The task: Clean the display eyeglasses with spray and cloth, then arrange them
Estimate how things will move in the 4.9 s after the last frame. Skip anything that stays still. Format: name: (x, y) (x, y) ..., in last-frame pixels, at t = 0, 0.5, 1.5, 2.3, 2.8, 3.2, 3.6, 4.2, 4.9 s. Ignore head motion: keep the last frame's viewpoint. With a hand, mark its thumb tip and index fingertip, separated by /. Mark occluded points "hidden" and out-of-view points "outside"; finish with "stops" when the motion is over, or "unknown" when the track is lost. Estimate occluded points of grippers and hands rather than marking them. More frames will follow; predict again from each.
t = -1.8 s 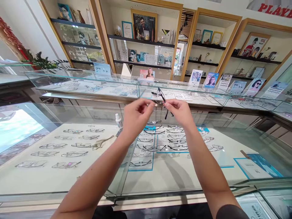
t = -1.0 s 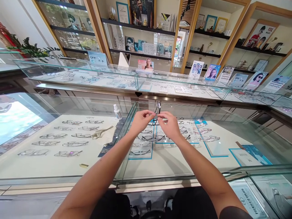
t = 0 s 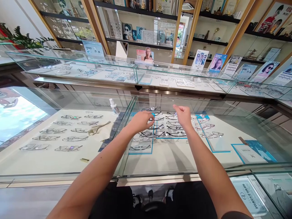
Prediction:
dark-framed eyeglasses: (152, 116) (154, 110) hidden hidden (150, 109) stops
thin-framed eyeglasses with tag: (150, 109) (153, 109) (159, 109) (158, 107) (164, 110) (165, 109) (158, 111) (143, 103) (159, 109)
left hand: (153, 121)/(153, 121) (152, 117)/(153, 118) (159, 112)/(158, 114) (155, 110)/(154, 113) (161, 115)/(160, 116) (161, 114)/(159, 116) (151, 105)/(150, 107) (140, 99)/(140, 101) (159, 112)/(157, 114)
right hand: (174, 105)/(183, 114) (171, 106)/(180, 115) (161, 112)/(162, 115) (178, 104)/(176, 104) (162, 112)/(165, 107) (168, 113)/(173, 99) (169, 109)/(173, 105) (167, 109)/(171, 111) (156, 117)/(155, 112)

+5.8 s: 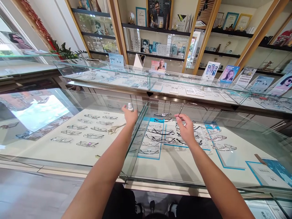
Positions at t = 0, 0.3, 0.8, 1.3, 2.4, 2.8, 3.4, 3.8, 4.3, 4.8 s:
thin-framed eyeglasses with tag: (180, 114) (182, 112) (177, 115) (170, 116) (180, 114) stops
small white spray bottle: (133, 107) (134, 107) (154, 114) (162, 116) (151, 107) (141, 108) (129, 108) stops
beige cleaning cloth: (118, 129) (118, 129) (118, 129) (118, 129) (118, 129) (118, 129) (118, 129) (118, 129) (118, 130) (134, 125)
right hand: (177, 118)/(174, 117) (179, 116)/(176, 117) (177, 118)/(172, 120) (171, 120)/(169, 126) (179, 115)/(174, 118) (179, 116)/(174, 118) (179, 116)/(175, 119) (179, 117)/(175, 120) (177, 118)/(173, 122) (178, 118)/(173, 122)

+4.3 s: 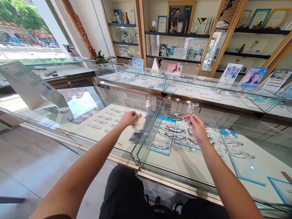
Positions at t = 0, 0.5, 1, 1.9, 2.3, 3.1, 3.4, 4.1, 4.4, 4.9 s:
thin-framed eyeglasses with tag: (192, 113) (192, 113) (192, 112) (188, 112) (185, 115) (185, 115) (184, 115) (183, 116) (184, 115) (182, 117)
beige cleaning cloth: (138, 121) (153, 117) (183, 107) (190, 105) (186, 106) (193, 107) (194, 108) (193, 106) (193, 107) (192, 108)
right hand: (190, 116)/(186, 119) (190, 116)/(186, 119) (191, 114)/(186, 118) (186, 115)/(182, 120) (183, 117)/(180, 122) stops

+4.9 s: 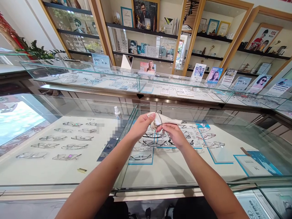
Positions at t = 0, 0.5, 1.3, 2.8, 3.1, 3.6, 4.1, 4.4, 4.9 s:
thin-framed eyeglasses with tag: (159, 123) (159, 124) (160, 123) (174, 112) (172, 113) (167, 115) stops
beige cleaning cloth: (163, 120) (161, 120) (161, 120) (160, 121) (165, 129) (164, 128) (166, 129) stops
left hand: (156, 114)/(158, 124) (160, 118)/(158, 123) (163, 122)/(159, 122) (155, 113)/(160, 118) (166, 121)/(171, 127) (167, 122)/(167, 128) (171, 130)/(171, 126) (171, 133)/(172, 127) (170, 127)/(169, 126)
right hand: (161, 126)/(157, 130) (159, 127)/(156, 133) (161, 126)/(157, 132) (175, 116)/(170, 120) (173, 117)/(167, 120) (168, 120)/(162, 120) stops

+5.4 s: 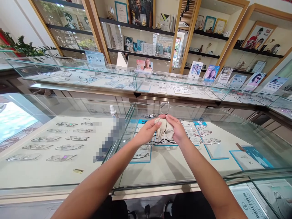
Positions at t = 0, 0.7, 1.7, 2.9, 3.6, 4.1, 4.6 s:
thin-framed eyeglasses with tag: (164, 114) (166, 115) (166, 115) (165, 115) (165, 115) (169, 113) (177, 108)
beige cleaning cloth: (163, 130) (162, 132) (162, 133) (164, 130) (159, 132) (164, 126) (136, 114)
right hand: (166, 117)/(162, 118) (164, 119)/(159, 120) (165, 119)/(161, 120) (165, 117)/(162, 118) (164, 119)/(160, 119) (170, 114)/(168, 115) (179, 110)/(176, 111)

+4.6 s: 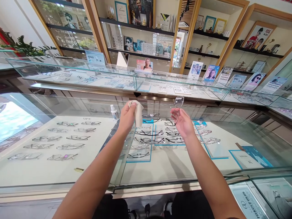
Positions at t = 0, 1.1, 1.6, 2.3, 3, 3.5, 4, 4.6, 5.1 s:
thin-framed eyeglasses with tag: (177, 108) (159, 118) (159, 120) (157, 120) (156, 85) (154, 81) (156, 82) (158, 81) (159, 82)
beige cleaning cloth: (137, 113) (123, 131) (123, 131) (123, 131) hidden hidden hidden hidden hidden
left hand: (136, 102)/(137, 109) (159, 124)/(156, 106) (162, 126)/(157, 111) (159, 123)/(153, 111) (149, 88)/(133, 76) (149, 87)/(129, 72) (152, 87)/(132, 74) (153, 88)/(135, 72) (151, 87)/(138, 73)
right hand: (180, 109)/(177, 110) (167, 120)/(165, 126) (166, 121)/(165, 128) (170, 119)/(164, 124) (168, 100)/(175, 90) (170, 95)/(179, 77) (168, 92)/(178, 80) (172, 90)/(178, 82) (175, 90)/(178, 81)

